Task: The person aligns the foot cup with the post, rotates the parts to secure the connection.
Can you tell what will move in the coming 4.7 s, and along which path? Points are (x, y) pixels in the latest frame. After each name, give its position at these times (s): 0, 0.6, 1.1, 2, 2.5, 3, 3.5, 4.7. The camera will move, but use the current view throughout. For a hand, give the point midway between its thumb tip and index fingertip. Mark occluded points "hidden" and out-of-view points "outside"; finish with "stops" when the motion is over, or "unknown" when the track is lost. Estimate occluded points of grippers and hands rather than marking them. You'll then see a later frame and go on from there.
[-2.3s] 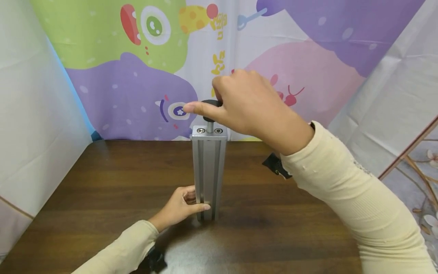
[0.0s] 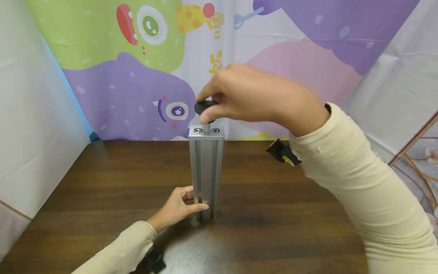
right hand: (200, 116) (200, 109) (206, 114) (200, 110) (201, 106) (198, 111) (203, 116) (201, 112)

